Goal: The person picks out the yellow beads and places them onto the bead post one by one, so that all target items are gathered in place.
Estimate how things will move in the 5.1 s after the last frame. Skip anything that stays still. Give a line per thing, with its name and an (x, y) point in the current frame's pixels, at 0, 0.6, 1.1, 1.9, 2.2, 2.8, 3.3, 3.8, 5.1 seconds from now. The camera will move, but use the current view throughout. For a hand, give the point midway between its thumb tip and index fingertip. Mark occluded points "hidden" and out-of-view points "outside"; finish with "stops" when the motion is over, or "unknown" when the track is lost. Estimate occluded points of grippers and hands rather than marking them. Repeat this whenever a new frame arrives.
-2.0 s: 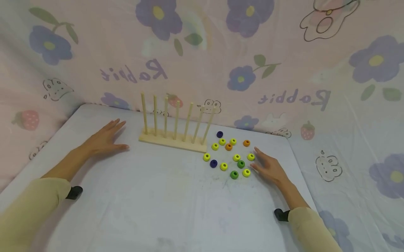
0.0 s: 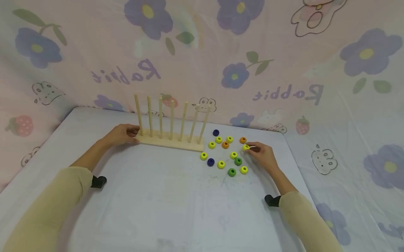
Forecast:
yellow bead: (246, 148) (244, 140) (240, 130) (231, 113) (227, 104) (209, 95) (188, 90) (169, 85) (137, 90)
right hand: (249, 148) (247, 140) (242, 129) (232, 114) (228, 105) (210, 95) (188, 89) (169, 85) (136, 89)

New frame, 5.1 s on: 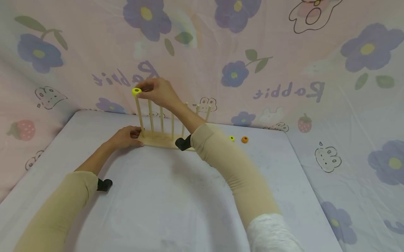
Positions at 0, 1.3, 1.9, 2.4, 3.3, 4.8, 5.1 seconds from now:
yellow bead: (137, 92) (137, 106) (144, 135) stops
right hand: (136, 91) (135, 95) (143, 84) (165, 84) (198, 94) (238, 133) (242, 141)

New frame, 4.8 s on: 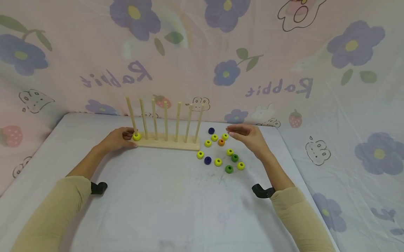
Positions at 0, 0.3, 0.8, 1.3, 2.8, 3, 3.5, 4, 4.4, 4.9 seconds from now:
yellow bead: (241, 166) (241, 166) (241, 166) (241, 166) (241, 165) (242, 163) (240, 150) (234, 133) (227, 122) (216, 107)
right hand: (231, 131) (235, 139) (241, 150) (244, 159) (242, 165) (243, 163) (241, 150) (235, 133) (227, 122) (217, 107)

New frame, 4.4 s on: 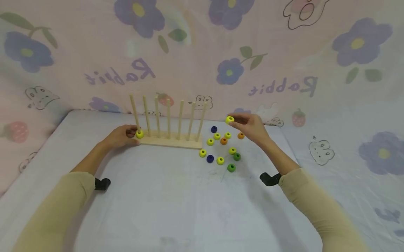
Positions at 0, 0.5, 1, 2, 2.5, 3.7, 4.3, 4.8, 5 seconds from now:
yellow bead: (230, 120) (219, 105) (202, 97) (165, 87) (154, 85) (129, 91) (130, 95) (130, 98) (139, 131)
right hand: (230, 120) (220, 105) (203, 96) (164, 86) (152, 83) (128, 90) (129, 96) (130, 95) (131, 92)

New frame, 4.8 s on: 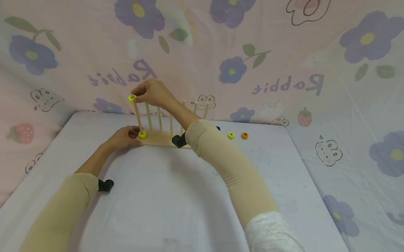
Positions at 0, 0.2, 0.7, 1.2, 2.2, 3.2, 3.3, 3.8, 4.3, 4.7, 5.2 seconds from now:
yellow bead: (133, 99) (142, 132) stops
right hand: (132, 96) (133, 93) (136, 84) (151, 81) (193, 85) (220, 100) (222, 103) (230, 115) (237, 126) (239, 131) (238, 134)

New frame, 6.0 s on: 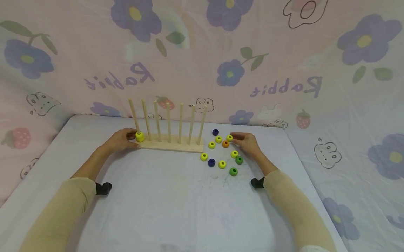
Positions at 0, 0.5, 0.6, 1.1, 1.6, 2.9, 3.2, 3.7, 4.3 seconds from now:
yellow bead: (229, 138) (229, 138) (229, 138) (231, 136) (232, 129) (222, 105) (216, 100) (203, 95) (177, 90)
right hand: (233, 137) (232, 137) (232, 137) (233, 136) (233, 127) (224, 103) (217, 98) (203, 93) (178, 88)

